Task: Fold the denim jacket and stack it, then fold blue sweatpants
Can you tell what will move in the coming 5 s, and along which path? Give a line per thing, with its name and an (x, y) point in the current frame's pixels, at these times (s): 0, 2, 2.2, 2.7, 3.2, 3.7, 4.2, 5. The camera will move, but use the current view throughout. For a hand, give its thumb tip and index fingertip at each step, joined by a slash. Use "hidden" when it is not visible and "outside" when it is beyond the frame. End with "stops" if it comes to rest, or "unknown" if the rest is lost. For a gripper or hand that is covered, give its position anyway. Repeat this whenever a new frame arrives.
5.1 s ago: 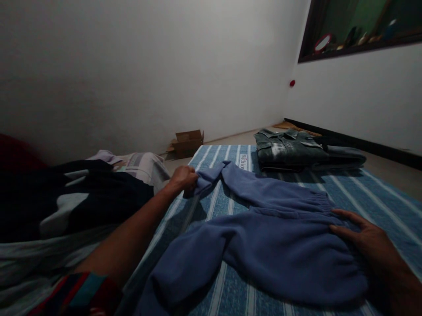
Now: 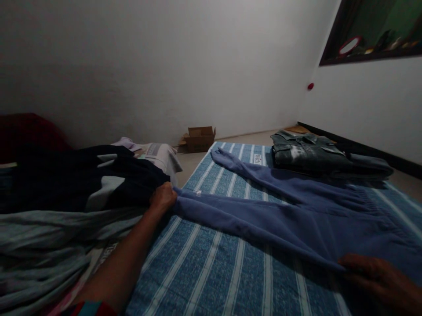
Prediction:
left hand: (171, 192)/(174, 192) (303, 231)/(302, 229) (303, 206)/(299, 208) (313, 204)/(309, 201) (308, 206)/(310, 191) (290, 208)/(284, 205) (274, 213)/(265, 206) (244, 208)/(237, 204)

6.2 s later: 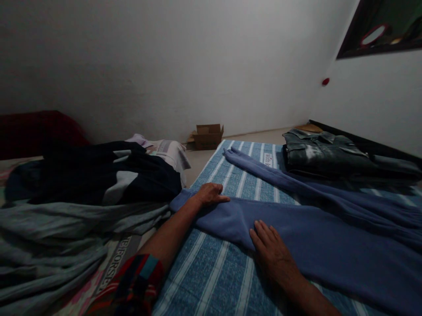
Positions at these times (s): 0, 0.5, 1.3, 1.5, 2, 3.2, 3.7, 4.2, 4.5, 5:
blue sweatpants: (310, 219) (310, 221) (310, 218) (310, 218) (310, 218) (310, 218) (307, 204) (303, 202) (298, 202) (298, 203)
left hand: (229, 199)/(221, 195) (218, 190)/(210, 189) (237, 233)/(234, 212) (237, 227)/(230, 208) (221, 211)/(213, 197) (253, 217)/(249, 200) (279, 224)/(281, 213) (350, 244)/(354, 230) (364, 245)/(354, 222) (363, 248)/(356, 224)
right hand: (259, 247)/(250, 233) (255, 249)/(245, 233) (253, 251)/(245, 235) (252, 254)/(245, 235) (246, 257)/(243, 231) (359, 236)/(364, 226) outside outside outside (362, 220)/(355, 218)

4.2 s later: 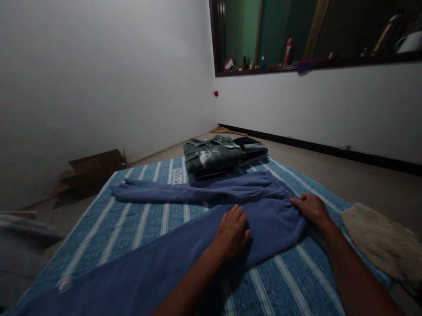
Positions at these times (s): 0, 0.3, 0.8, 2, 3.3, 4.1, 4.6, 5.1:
blue sweatpants: (211, 218) (210, 218) (210, 220) (213, 221) (217, 235) (215, 247) (216, 250) (213, 244)
left hand: (248, 234)/(249, 218) (257, 226)/(250, 209) (256, 229)/(251, 211) (193, 192)/(192, 188) (201, 255)/(206, 251) (182, 229)/(174, 228) (181, 229)/(176, 231) (167, 208)/(162, 211)
right hand: (292, 197)/(298, 204) (295, 199)/(301, 201) (252, 205)/(249, 205) (250, 209)/(248, 207) unknown

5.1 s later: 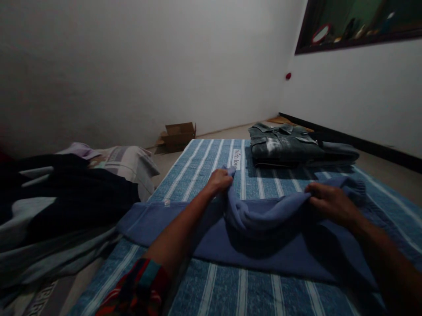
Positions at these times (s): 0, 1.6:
blue sweatpants: (270, 224) (266, 216)
left hand: (230, 175)/(227, 175) (178, 182)/(175, 176)
right hand: (310, 197)/(305, 195) (315, 220)/(313, 215)

